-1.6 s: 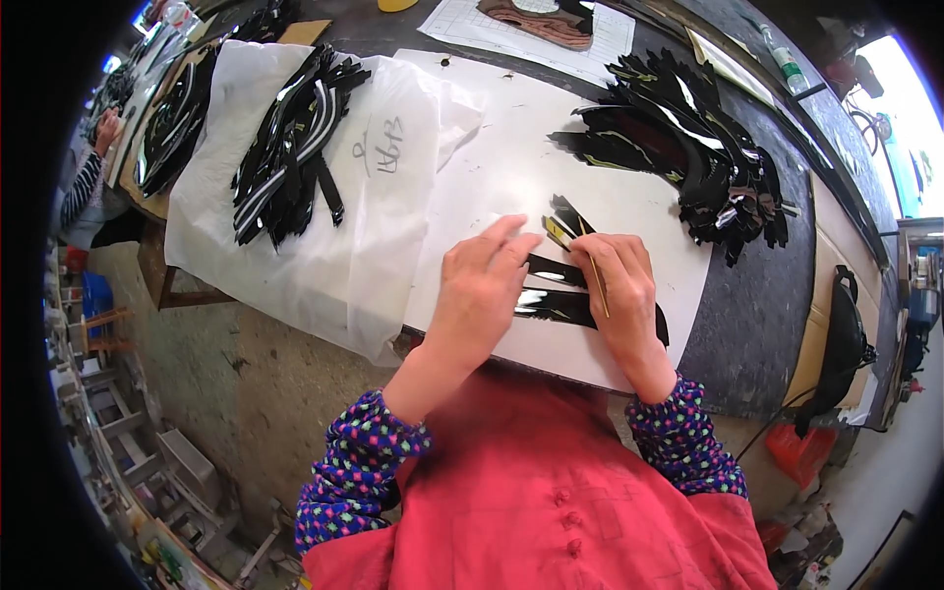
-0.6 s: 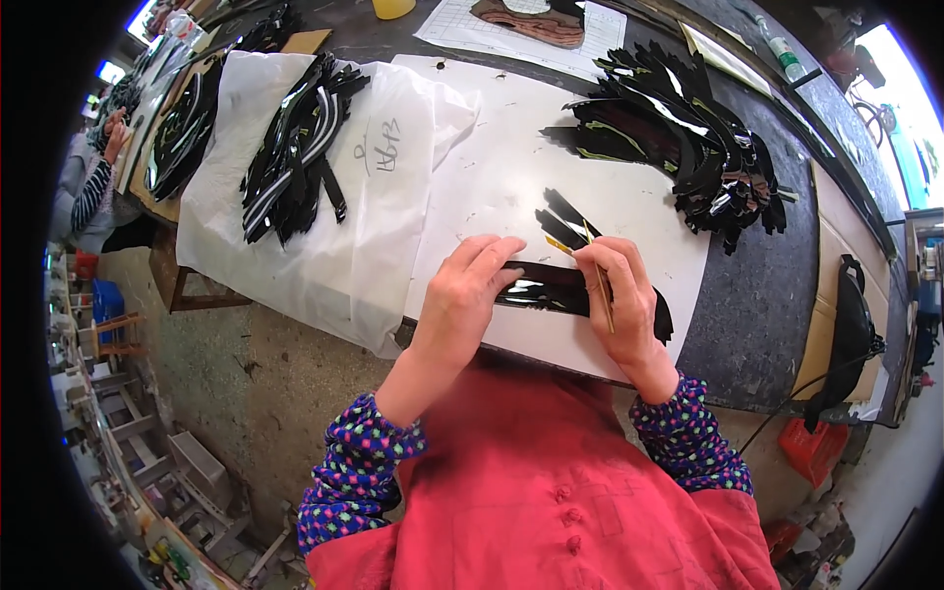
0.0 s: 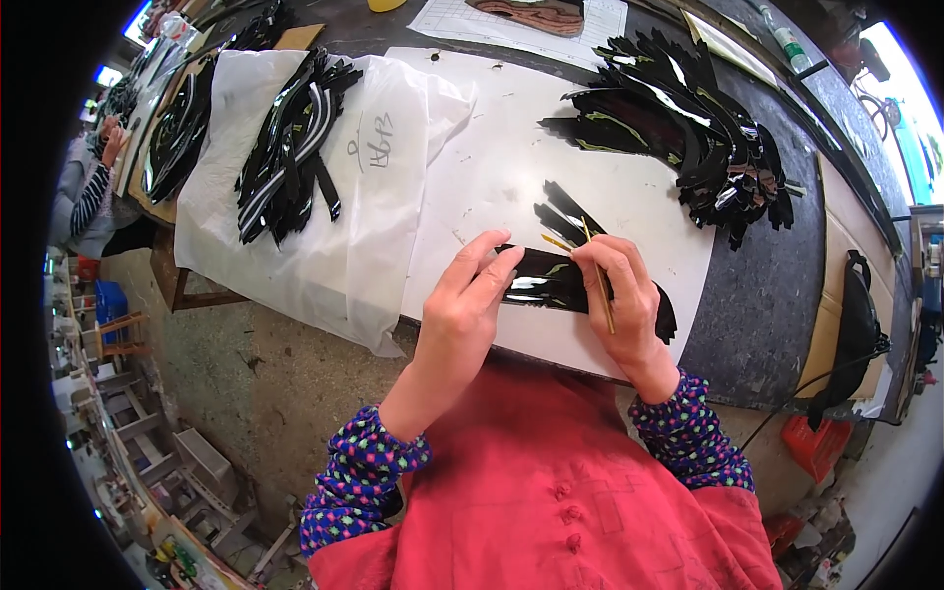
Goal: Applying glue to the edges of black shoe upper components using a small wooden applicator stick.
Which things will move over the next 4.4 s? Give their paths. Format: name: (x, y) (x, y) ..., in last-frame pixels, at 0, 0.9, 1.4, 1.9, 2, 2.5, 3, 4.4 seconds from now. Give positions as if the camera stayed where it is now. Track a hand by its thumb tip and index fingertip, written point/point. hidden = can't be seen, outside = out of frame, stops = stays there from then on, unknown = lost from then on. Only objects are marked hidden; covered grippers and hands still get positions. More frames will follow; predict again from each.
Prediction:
thin wooden applicator stick: (602, 286) (586, 275) (566, 268) (568, 268) (575, 267) (597, 276) stops
narrow yellow template strip: (559, 243) (542, 236) (527, 239) (533, 242) (535, 243) (542, 246) stops
glossy black shoe strip: (543, 261) (534, 243) stops
left hand: (506, 275)/(519, 245) (499, 284)/(518, 247) (487, 292)/(511, 254) (483, 292)/(514, 258) (484, 291)/(515, 258) (478, 287)/(513, 253) stops
right hand: (585, 259)/(585, 247) (567, 254)/(561, 235) (551, 256)/(545, 235) (553, 252)/(545, 234) (559, 252)/(553, 237) (583, 260)/(579, 243) stops

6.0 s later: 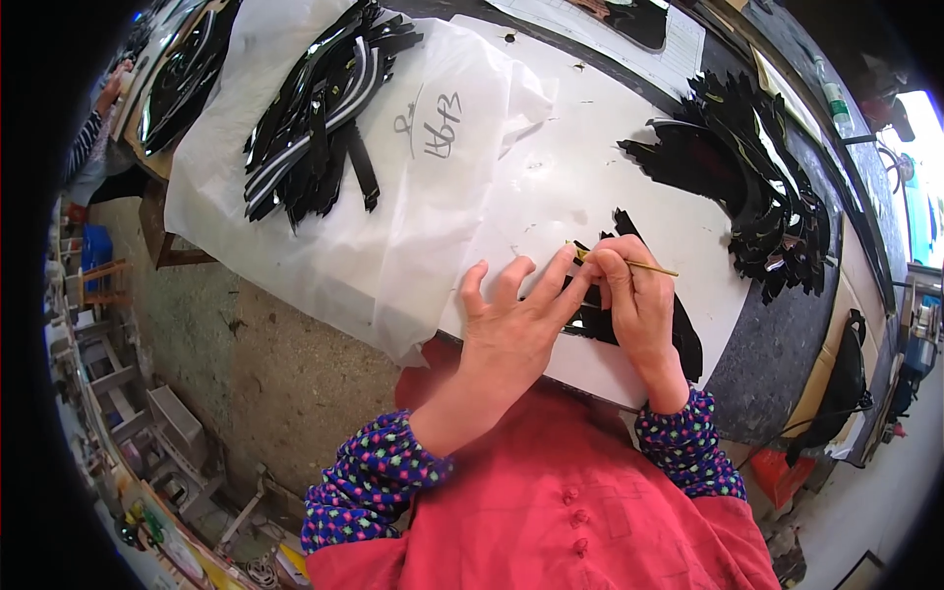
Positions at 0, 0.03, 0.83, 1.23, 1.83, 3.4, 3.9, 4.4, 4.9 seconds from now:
thin wooden applicator stick: (637, 264) (637, 263) (632, 303) (648, 310) (628, 319) (633, 321) (666, 329) (626, 293) (628, 292)
narrow yellow template strip: (584, 255) (584, 256) (588, 256) (598, 262) (579, 293) (586, 294) (587, 291) (571, 284) (572, 283)
left hand: (523, 306)/(582, 268) (523, 306)/(582, 268) (525, 298)/(561, 261) (509, 337)/(547, 299) (514, 331)/(555, 290) (506, 336)/(568, 295) (509, 333)/(569, 292) (518, 333)/(567, 295) (523, 333)/(571, 294)
right hand: (599, 252)/(592, 257) (599, 252)/(592, 257) (611, 277)/(613, 264) (628, 282)/(630, 270) (609, 298)/(606, 287) (617, 300)/(621, 288) (631, 297)/(627, 289) (587, 284)/(579, 284) (586, 282)/(581, 283)

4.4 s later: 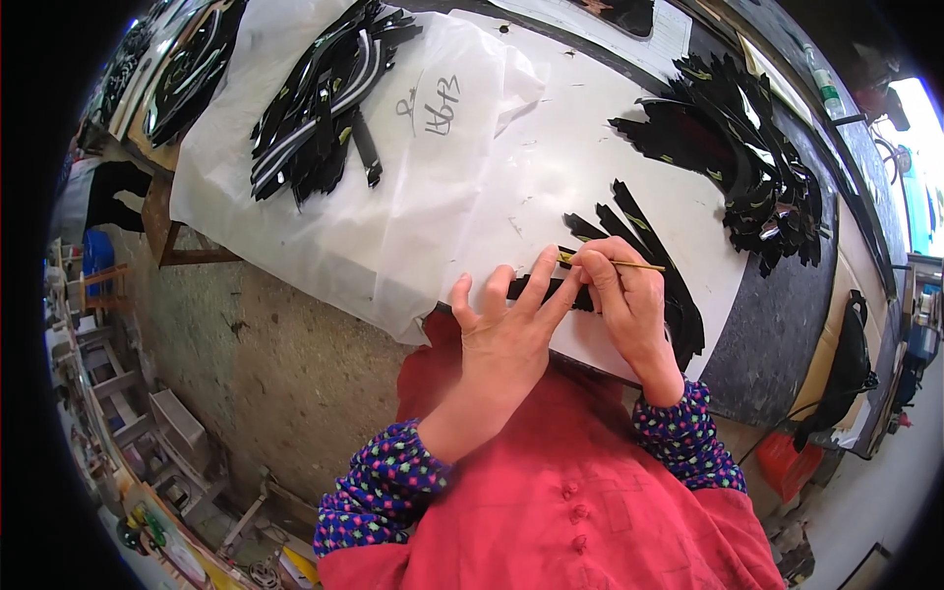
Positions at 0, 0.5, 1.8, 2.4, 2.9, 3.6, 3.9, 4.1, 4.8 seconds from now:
thin wooden applicator stick: (624, 264) (626, 263) (626, 277) (639, 290) (660, 298) (617, 277) stops
narrow yellow template strip: (569, 260) (571, 259) (588, 232) (596, 249) (619, 252) (570, 242) stops
glossy black shoe strip: (587, 230) (587, 230) (589, 225) (611, 218) (611, 218) hidden hidden hidden hidden
glossy black shoe strip: (568, 255) (568, 255) (582, 258) (626, 212) (626, 212) hidden hidden hidden hidden
glossy black shoe strip: hidden hidden (568, 284) (580, 288) (592, 280) (572, 243) stops
left hand: (519, 311)/(566, 270) (524, 311)/(570, 269) (515, 304)/(526, 277) (530, 296)/(538, 272) (545, 265)/(563, 248) (524, 282)/(547, 250) (530, 287)/(543, 256) (523, 290)/(542, 259) (521, 290)/(543, 260)
right hand: (585, 255)/(577, 257) (584, 254)/(579, 256) (612, 250)/(611, 238) (626, 265)/(623, 252) (639, 268)/(638, 260) (598, 255)/(597, 241) stops

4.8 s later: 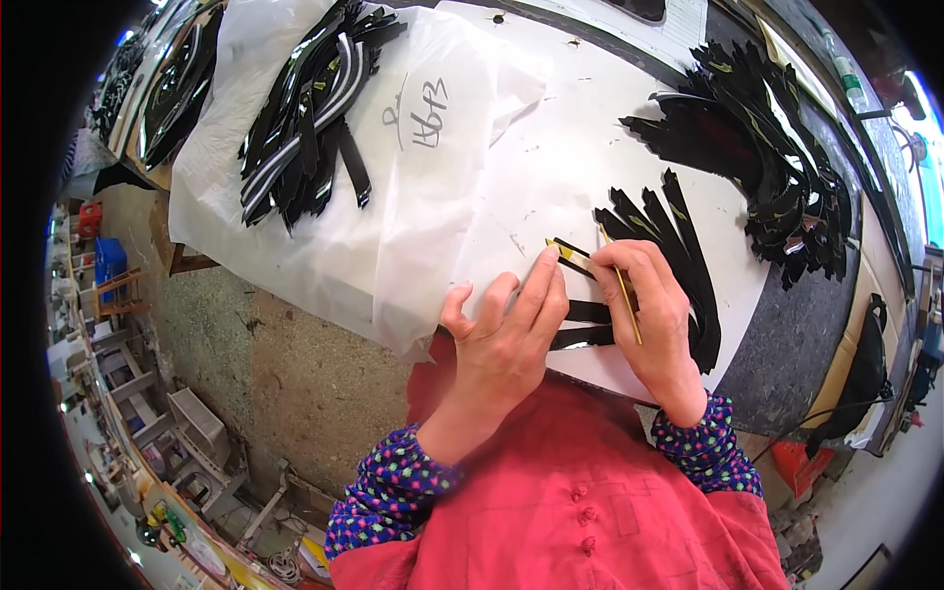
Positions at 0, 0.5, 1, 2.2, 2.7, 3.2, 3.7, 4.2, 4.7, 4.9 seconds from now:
thin wooden applicator stick: (625, 295) (651, 311) (648, 311) (631, 255) (636, 298) (629, 308) (621, 324) (618, 325) (638, 331) (634, 328)
narrow yellow template strip: (575, 258) (584, 263) (587, 266) (573, 249) (582, 258) (577, 258) (562, 300) stops
left hand: (526, 305)/(549, 274) (526, 304)/(548, 276) (509, 311)/(570, 265) (538, 303)/(571, 265) (529, 298)/(574, 261) (519, 336)/(525, 311) (531, 350)/(538, 315) (530, 347)/(538, 318) (529, 347)/(538, 317) (527, 348)/(545, 313)
right hand: (604, 271)/(602, 255) (634, 288)/(635, 276) (633, 285)/(634, 273) (583, 247)/(579, 249) (606, 268)/(608, 252) (610, 271)/(608, 265) (594, 302)/(590, 293) (591, 303)/(588, 293) (613, 306)/(615, 296) (611, 306)/(614, 295)

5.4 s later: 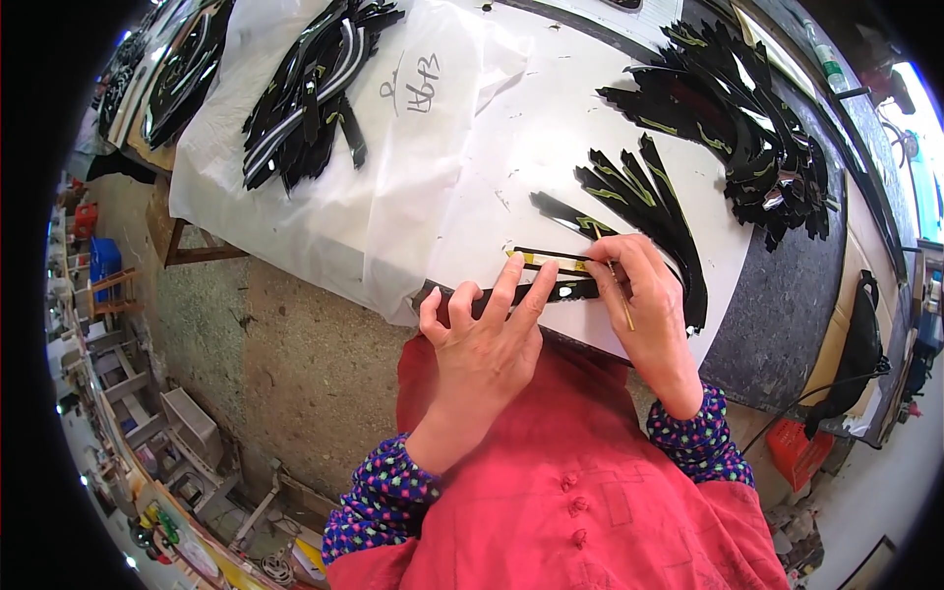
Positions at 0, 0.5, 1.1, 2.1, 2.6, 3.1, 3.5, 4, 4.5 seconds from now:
thin wooden applicator stick: (618, 288) (601, 256) (591, 262) (605, 275) (610, 290) (583, 287) (563, 285) (562, 287) (589, 295)
narrow yellow template strip: (555, 261) (539, 259) (542, 257) (561, 221) (565, 252) (522, 247) (513, 254) (518, 255) (530, 257)
glossy black shoe strip: (556, 260) (556, 260) (556, 260) (551, 264) (560, 232) (569, 202) hidden hidden hidden
glossy black shoe strip: (569, 291) (569, 291) (569, 291) (569, 291) (565, 280) (514, 258) stops
left hand: (513, 321)/(547, 269) (520, 316)/(545, 271) (525, 317)/(544, 281) (515, 313)/(525, 279) (517, 282)/(544, 241) (489, 298)/(489, 265) (487, 302)/(498, 265) (471, 310)/(497, 266) (477, 305)/(497, 267)
right hand: (599, 266)/(600, 252) (553, 254)/(547, 257) (540, 286)/(540, 259) (592, 251)/(584, 231) (601, 266)/(589, 252) (560, 264)/(550, 247) (546, 270)/(534, 250) (546, 268)/(534, 249) (569, 278)/(562, 262)

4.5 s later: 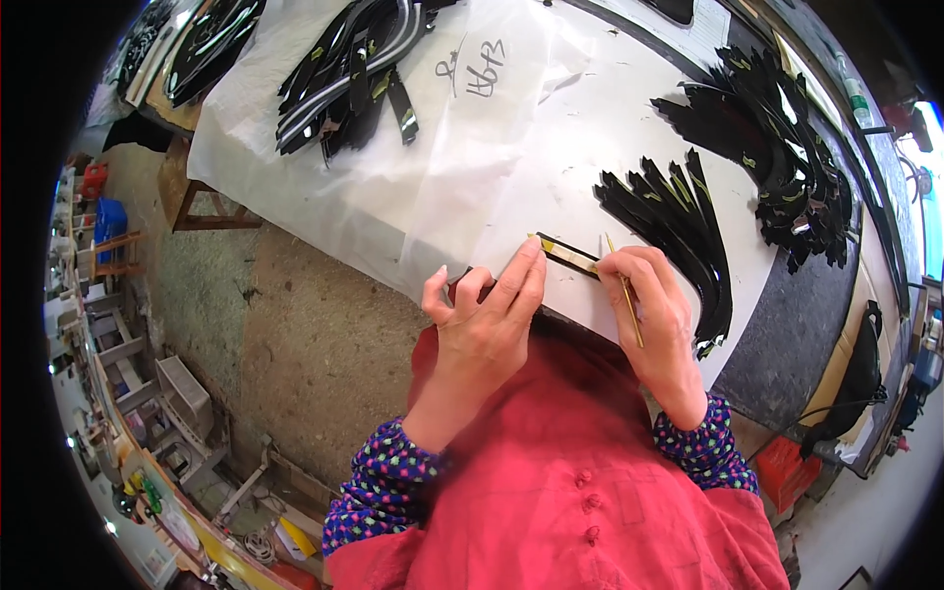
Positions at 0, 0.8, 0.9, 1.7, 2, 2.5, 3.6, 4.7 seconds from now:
thin wooden applicator stick: (627, 298) (641, 304) (650, 300) (608, 250) (609, 247) (602, 296) (717, 331) (857, 274)
narrow yellow template strip: (568, 255) (574, 259) (572, 259) (559, 243) (556, 241) (553, 250) (755, 329) (755, 329)
bunch of curved black shoe strips: (683, 227) (683, 227) (683, 227) (683, 227) (683, 227) (683, 227) (676, 267) (769, 122)
left hand: (511, 297)/(536, 262) (515, 297)/(556, 259) (516, 296)/(555, 258) (528, 295)/(561, 261) (529, 294)/(562, 261) (517, 288)/(547, 248) (622, 258)/(678, 230) (737, 117)/(759, 89)
right hand: (608, 279)/(604, 263) (624, 278)/(623, 264) (623, 272)/(621, 259) (565, 246)/(560, 241) (567, 245)/(564, 241) (593, 279)/(591, 258) (710, 309)/(726, 300) (853, 262)/(855, 248)

